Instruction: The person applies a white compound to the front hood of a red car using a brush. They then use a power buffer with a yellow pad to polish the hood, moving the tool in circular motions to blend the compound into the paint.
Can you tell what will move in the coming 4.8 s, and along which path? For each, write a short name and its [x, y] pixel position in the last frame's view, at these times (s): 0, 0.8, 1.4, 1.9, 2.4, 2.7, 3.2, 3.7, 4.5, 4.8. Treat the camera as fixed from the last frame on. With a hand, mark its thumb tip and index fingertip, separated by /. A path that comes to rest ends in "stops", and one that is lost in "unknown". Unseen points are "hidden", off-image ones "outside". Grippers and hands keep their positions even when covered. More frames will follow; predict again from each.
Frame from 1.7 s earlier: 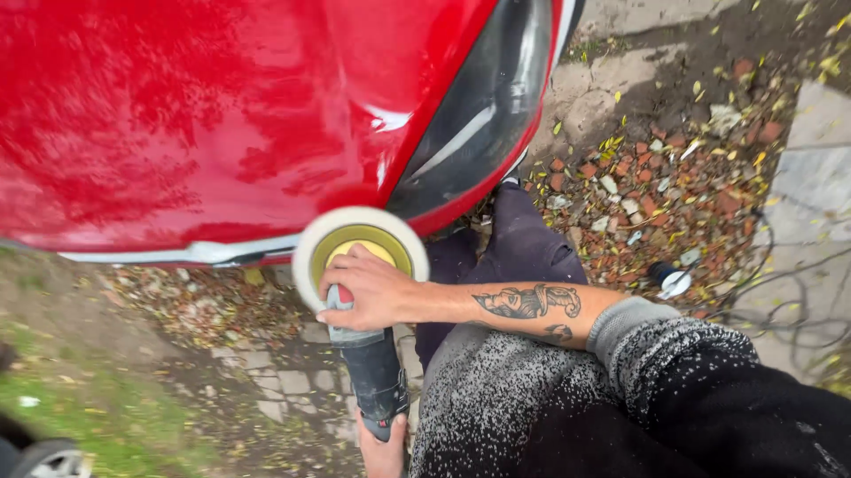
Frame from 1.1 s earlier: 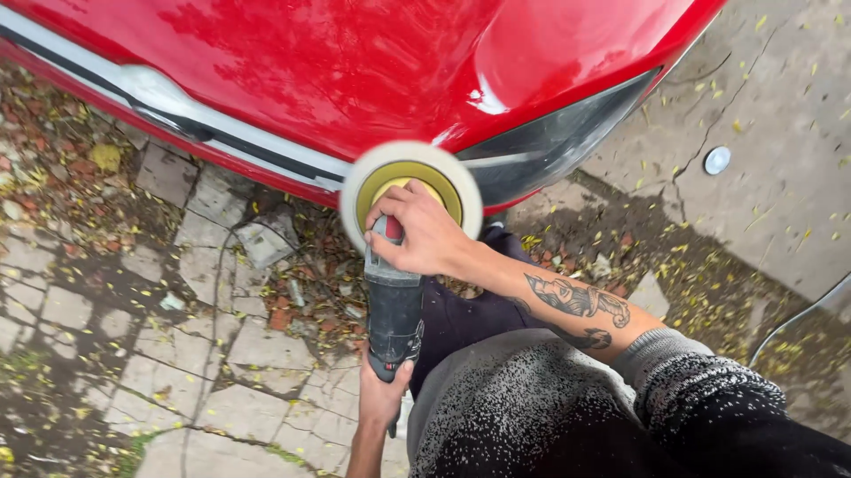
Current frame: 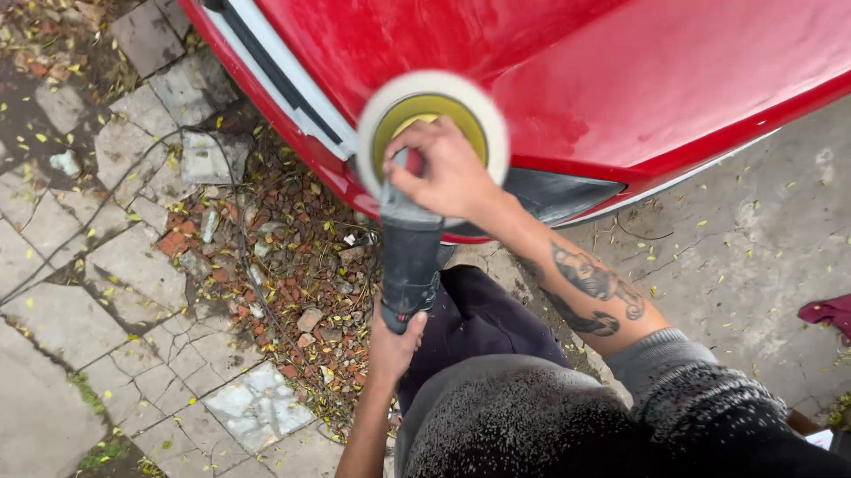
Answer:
gray power buffer with yellow and white pad: [415, 206] [575, 131] [654, 96] [454, 192] [469, 166] [650, 71] outside [767, 63] [455, 163] [415, 167]
left hand: [426, 309]/[400, 286] [587, 262]/[538, 238] [637, 288]/[584, 243] [513, 328]/[467, 306] [530, 314]/[479, 292] [658, 270]/[598, 235] outside/[848, 106] [733, 266]/[675, 228] [528, 304]/[479, 286] [502, 294]/[456, 281]
right hand: [394, 169]/[395, 157] [587, 39]/[561, 54] outside [424, 130]/[408, 140] [443, 94]/[425, 106] outside outside outside [419, 93]/[408, 109] [374, 103]/[388, 104]

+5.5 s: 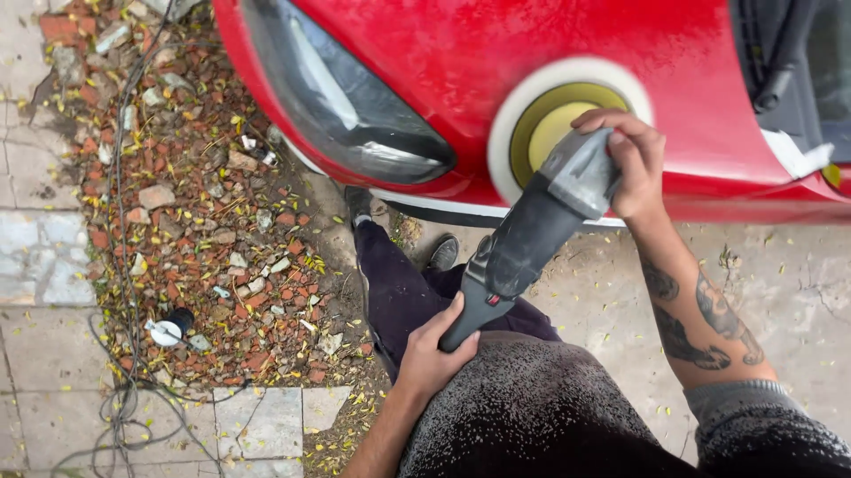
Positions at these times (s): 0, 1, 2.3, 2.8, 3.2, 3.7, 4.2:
gray power buffer with yellow and white pad: [558, 197] [393, 157] [550, 92] [331, 47] outside [494, 155] [672, 282]
left hand: [476, 337]/[459, 291] [380, 317]/[348, 282] [468, 269]/[442, 218] [328, 231]/[291, 194] [260, 184]/[230, 157] [413, 311]/[391, 266] [474, 321]/[461, 280]
right hand: [616, 141]/[586, 129] [402, 76]/[381, 73] [609, 5]/[569, 3] outside outside [556, 79]/[525, 65] [760, 298]/[739, 277]

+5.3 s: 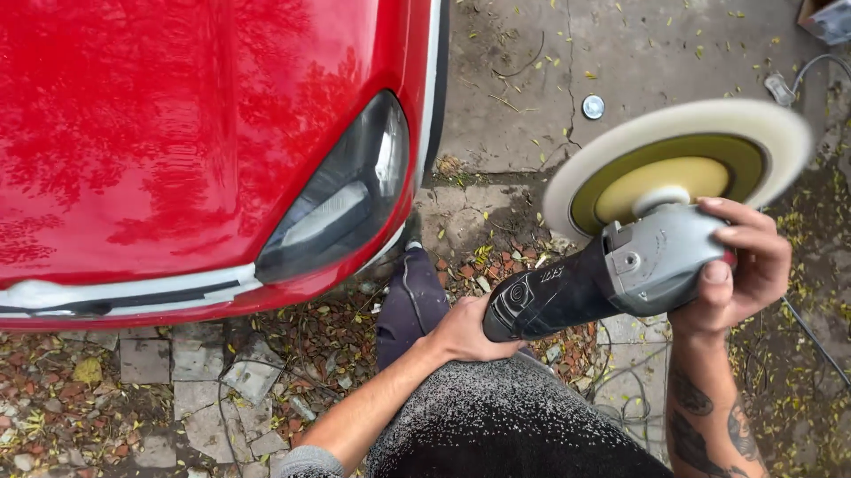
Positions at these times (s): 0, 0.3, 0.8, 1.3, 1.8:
gray power buffer with yellow and white pad: [638, 252] [660, 309] [546, 309] [422, 261] [396, 271]
left hand: [517, 347]/[518, 305] [520, 396]/[526, 338] [421, 391]/[431, 336] [321, 330]/[360, 282] [313, 308]/[343, 282]
right hand: [708, 265]/[707, 237] [700, 379]/[688, 310] [499, 354]/[525, 309] [370, 278]/[425, 251] [396, 279]/[434, 281]

